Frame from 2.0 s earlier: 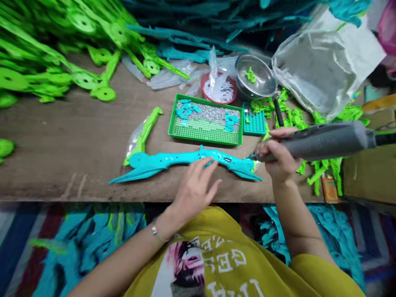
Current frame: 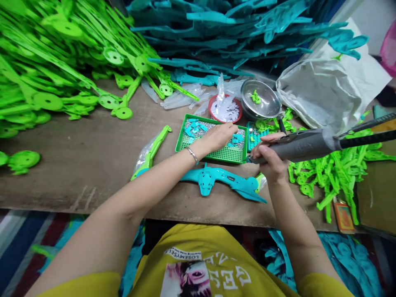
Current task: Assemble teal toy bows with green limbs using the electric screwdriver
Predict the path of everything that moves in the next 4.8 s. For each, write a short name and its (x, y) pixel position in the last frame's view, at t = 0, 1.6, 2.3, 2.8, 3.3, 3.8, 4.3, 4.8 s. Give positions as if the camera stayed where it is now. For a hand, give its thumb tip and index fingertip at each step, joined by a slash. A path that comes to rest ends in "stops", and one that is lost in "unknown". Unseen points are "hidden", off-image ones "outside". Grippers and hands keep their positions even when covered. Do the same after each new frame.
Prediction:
gray electric screwdriver: (300, 146) (299, 142) (313, 179) (298, 180) (292, 160) (287, 143) (272, 137) (292, 146)
left hand: (230, 134)/(235, 134) (198, 147)/(202, 149) (230, 180)/(230, 182) (232, 188)/(234, 184) (230, 185)/(233, 183) (227, 187)/(233, 179) (228, 189)/(233, 179) (231, 193)/(236, 180)
right hand: (261, 146)/(264, 140) (260, 139)/(264, 134) (267, 173)/(272, 166) (257, 176)/(259, 167) unknown

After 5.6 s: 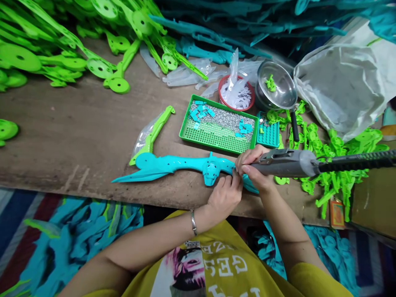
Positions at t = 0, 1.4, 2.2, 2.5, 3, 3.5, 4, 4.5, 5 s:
gray electric screwdriver: (285, 163) (309, 138) (271, 156) (295, 131) (285, 124) (341, 175) (298, 133) (289, 125) (288, 123)
right hand: (240, 170)/(247, 165) (266, 134)/(269, 128) (233, 165)/(237, 160) (264, 127)/(268, 122) (256, 121)/(258, 120) (294, 163)/(298, 157) (268, 126)/(273, 122) (262, 120)/(264, 120) (260, 118)/(263, 118)

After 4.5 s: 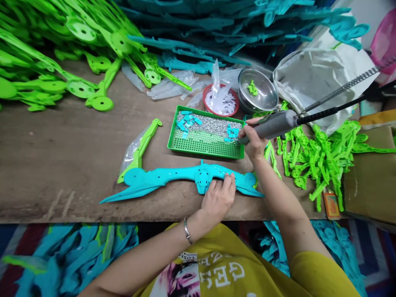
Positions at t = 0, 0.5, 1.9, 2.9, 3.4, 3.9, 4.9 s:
teal toy bow with green limbs: (202, 176) (202, 176) (202, 176) (211, 174) stops
gray electric screwdriver: (271, 127) (270, 125) (307, 153) (280, 130) (253, 152) (238, 153) (234, 121)
left hand: (228, 185)/(233, 175) (228, 185)/(233, 175) (230, 187)/(233, 176) (213, 191)/(203, 164) stops
right hand: (245, 124)/(248, 124) (244, 123)/(247, 122) (260, 157)/(261, 148) (245, 130)/(248, 125) (213, 161)/(217, 152) (201, 171)/(207, 162) (204, 124)/(209, 120)

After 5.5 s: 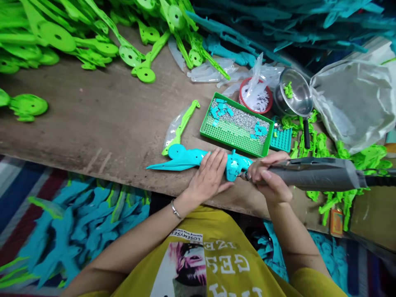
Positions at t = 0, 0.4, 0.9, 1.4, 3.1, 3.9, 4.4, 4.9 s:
gray electric screwdriver: (309, 175) (302, 175) (296, 181) (303, 158) (251, 129) (261, 108) (242, 141) (217, 148)
left hand: (233, 182)/(229, 155) (233, 180)/(229, 154) (233, 181)/(229, 154) (234, 184)/(229, 154) (230, 183)/(239, 173) (229, 183)/(239, 173) (231, 184)/(237, 177) (229, 184)/(233, 181)
right hand: (264, 172)/(266, 163) (260, 172)/(262, 164) (251, 177)/(255, 170) (255, 165)/(258, 153) (215, 144)/(220, 136) (231, 105)/(235, 105) (201, 151)/(203, 136) (181, 167)/(189, 158)

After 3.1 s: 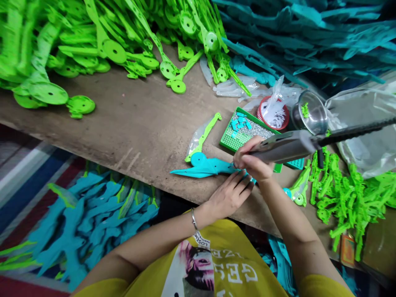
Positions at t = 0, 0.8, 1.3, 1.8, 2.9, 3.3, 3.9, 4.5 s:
teal toy bow with green limbs: (243, 172) (248, 172) (243, 175) (245, 174) (247, 172) (241, 171) (241, 171) (247, 179)
gray electric screwdriver: (282, 148) (286, 127) (278, 160) (249, 162) (283, 123) (246, 142) (213, 142) (291, 143)
left hand: (244, 194)/(253, 185) (243, 193)/(253, 184) (245, 195)/(250, 188) (242, 194)/(246, 191) (243, 193)/(253, 185) (244, 195)/(251, 189) (243, 196)/(250, 191) (218, 183)/(227, 173)
right hand: (244, 157)/(247, 150) (258, 122)/(259, 121) (233, 162)/(237, 150) (209, 174)/(216, 167) (255, 119)/(255, 121) (207, 147)/(208, 139) (176, 169)/(192, 162) (256, 148)/(258, 134)

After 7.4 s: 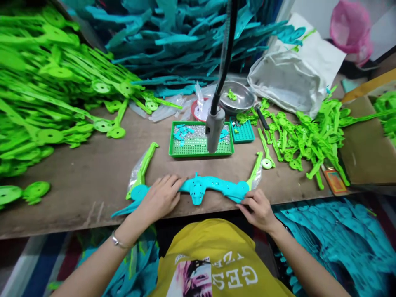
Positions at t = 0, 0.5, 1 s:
teal toy bow with green limbs: (197, 188) (199, 196) (201, 212)
left hand: (178, 189)/(186, 178) (179, 202)/(184, 191) (177, 222)/(191, 208)
right hand: (242, 201)/(243, 203) (265, 122)/(266, 118) unknown

